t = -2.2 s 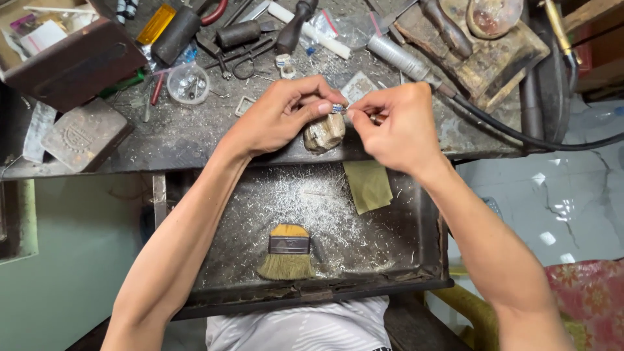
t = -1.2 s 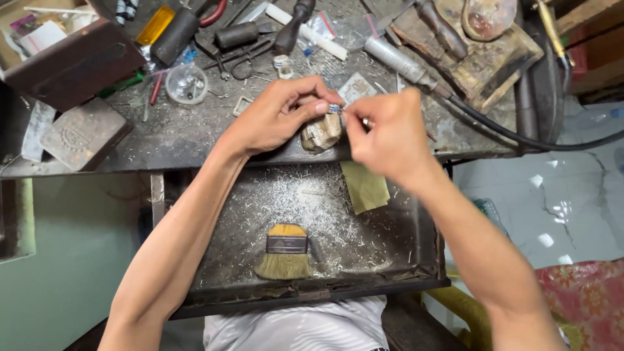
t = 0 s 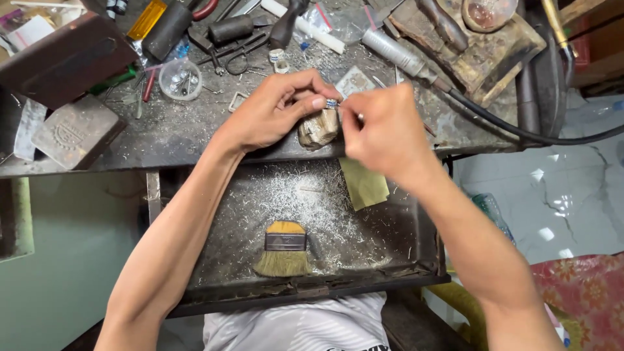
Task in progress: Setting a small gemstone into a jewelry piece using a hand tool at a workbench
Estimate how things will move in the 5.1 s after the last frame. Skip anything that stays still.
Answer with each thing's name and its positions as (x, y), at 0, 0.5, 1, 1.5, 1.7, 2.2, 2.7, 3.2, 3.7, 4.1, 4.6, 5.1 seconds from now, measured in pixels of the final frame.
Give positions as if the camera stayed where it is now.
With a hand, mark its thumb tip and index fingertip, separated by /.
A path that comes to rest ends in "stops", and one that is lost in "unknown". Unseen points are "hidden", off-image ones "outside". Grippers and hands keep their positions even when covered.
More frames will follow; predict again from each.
wooden-handled stone-setting tool: (359, 117) (364, 112) (366, 113) (366, 112) (365, 112) (367, 110) stops
right hand: (346, 108)/(346, 125) (353, 109)/(344, 111) (351, 106)/(336, 106) (352, 105)/(337, 106) (351, 106)/(337, 108) (352, 109)/(342, 108) (349, 106)/(343, 109) (353, 107)/(347, 113) (346, 108)/(344, 112) (350, 104)/(348, 111) stops

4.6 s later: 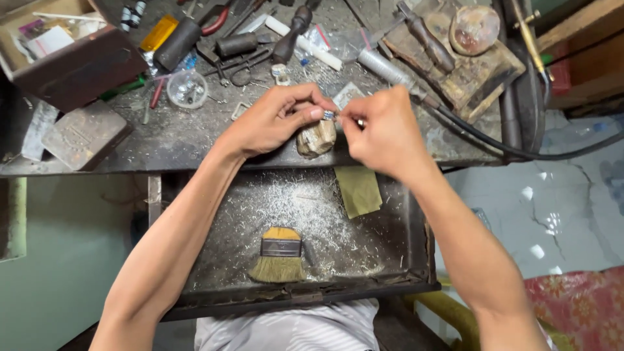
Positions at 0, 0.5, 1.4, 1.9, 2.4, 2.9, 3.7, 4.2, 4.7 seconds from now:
wooden-handled stone-setting tool: (359, 122) (361, 120) (369, 136) (364, 142) (362, 135) stops
right hand: (342, 118)/(342, 130) (344, 117)/(346, 127) (357, 126)/(350, 119) (344, 143)/(341, 120) (348, 128)/(333, 121) (349, 125)/(332, 120) (348, 126)/(333, 123) (346, 124)/(334, 122) (343, 123)/(332, 125)

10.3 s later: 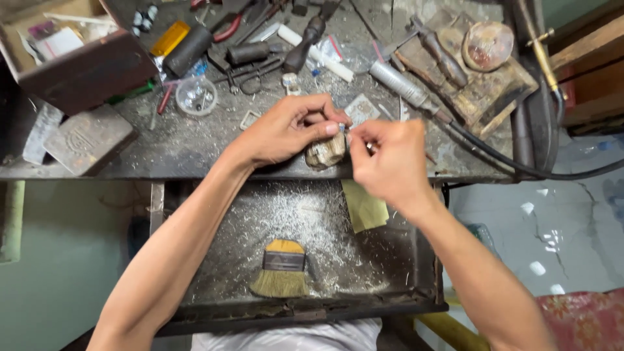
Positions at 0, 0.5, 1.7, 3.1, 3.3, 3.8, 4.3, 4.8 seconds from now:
wooden-handled stone-setting tool: (370, 146) (367, 142) (411, 144) (372, 146) stops
right hand: (353, 137)/(346, 144) (352, 135)/(346, 142) (391, 131)/(384, 135) (360, 139)/(345, 134) (359, 141)/(345, 137) (352, 140)/(348, 147) (359, 135)/(350, 133) (357, 141)/(344, 133)

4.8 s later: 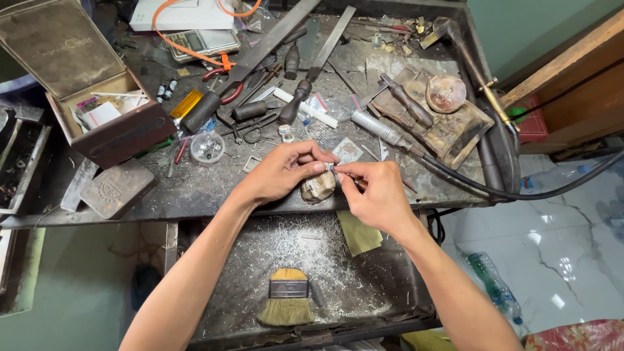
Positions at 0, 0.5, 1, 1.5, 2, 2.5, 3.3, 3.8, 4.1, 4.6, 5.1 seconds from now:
left hand: (329, 168)/(332, 167) (329, 168)/(331, 168) (331, 168)/(332, 168) (329, 168)/(331, 168) (328, 168)/(330, 169) (329, 166)/(330, 169) (329, 166)/(329, 169) (328, 166)/(329, 170) (328, 168)/(330, 168) (318, 151)/(330, 145) (328, 166)/(335, 161)
right hand: (344, 177)/(333, 171) (345, 178)/(332, 174) (343, 174)/(334, 173) (342, 173)/(335, 176) (339, 175)/(335, 182) (339, 176)/(333, 181) (340, 174)/(334, 184) (338, 178)/(334, 187) (341, 173)/(337, 175) (345, 177)/(332, 166) (347, 170)/(333, 160)

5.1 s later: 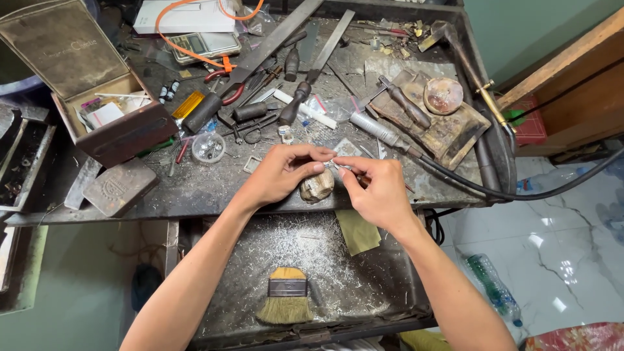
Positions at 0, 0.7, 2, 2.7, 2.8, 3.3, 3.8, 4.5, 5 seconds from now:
left hand: (327, 166)/(333, 161) (328, 172)/(331, 166) (329, 171)/(329, 169) stops
right hand: (346, 170)/(332, 160) (346, 175)/(339, 172) (344, 176)/(338, 176) (342, 175)/(343, 183) (344, 176)/(345, 187) (346, 176)/(346, 189) (341, 176)/(339, 185) (342, 181)/(345, 194) (345, 175)/(339, 181)

